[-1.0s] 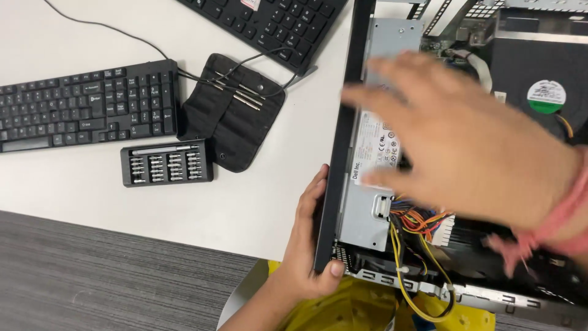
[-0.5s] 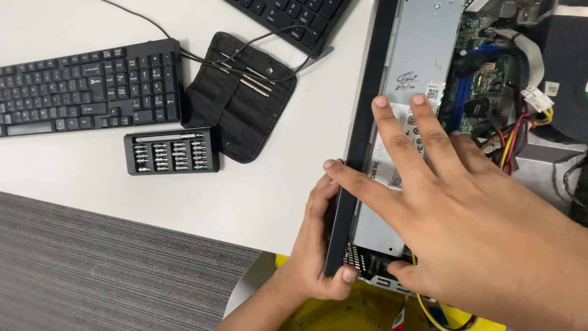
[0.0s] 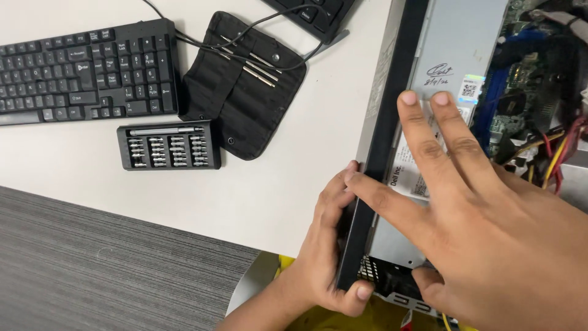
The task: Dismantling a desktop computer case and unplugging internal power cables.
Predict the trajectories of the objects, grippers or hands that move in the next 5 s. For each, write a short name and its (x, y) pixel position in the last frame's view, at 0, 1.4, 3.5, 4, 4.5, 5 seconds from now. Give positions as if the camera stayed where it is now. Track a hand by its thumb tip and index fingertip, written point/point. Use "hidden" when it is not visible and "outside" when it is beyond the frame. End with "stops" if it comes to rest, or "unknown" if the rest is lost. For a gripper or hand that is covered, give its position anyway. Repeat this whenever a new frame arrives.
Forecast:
open black desktop computer case: (537, 152) (502, 154) (549, 166) (568, 165) (566, 183) (505, 222)
left hand: (372, 283)/(345, 186) (368, 284)/(345, 189) (361, 275)/(334, 161) (341, 247)/(325, 131) (342, 222)/(339, 114) (357, 81)/(355, 43)
right hand: (419, 264)/(355, 182) (432, 219)/(386, 81) unknown

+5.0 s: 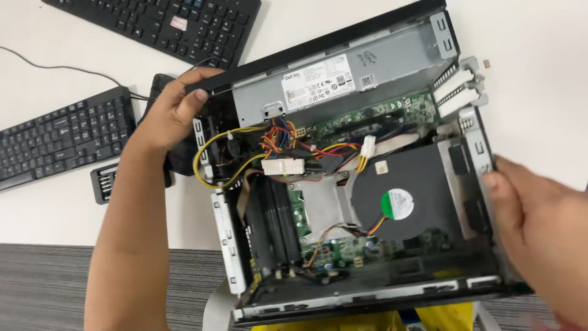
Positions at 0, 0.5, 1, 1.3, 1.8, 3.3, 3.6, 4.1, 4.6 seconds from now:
open black desktop computer case: (345, 165) (306, 197) (345, 194) (355, 201) (329, 200) (320, 188) (322, 194) stops
left hand: (207, 92)/(223, 77) (206, 76)/(225, 77) (206, 93)/(217, 85) (292, 130)/(301, 103) (355, 117)/(397, 81) (356, 134)/(392, 75) (355, 140)/(398, 88) (356, 138)/(388, 101) (334, 130)/(341, 92)
right hand: (490, 176)/(483, 164) (428, 207)/(447, 194) unknown

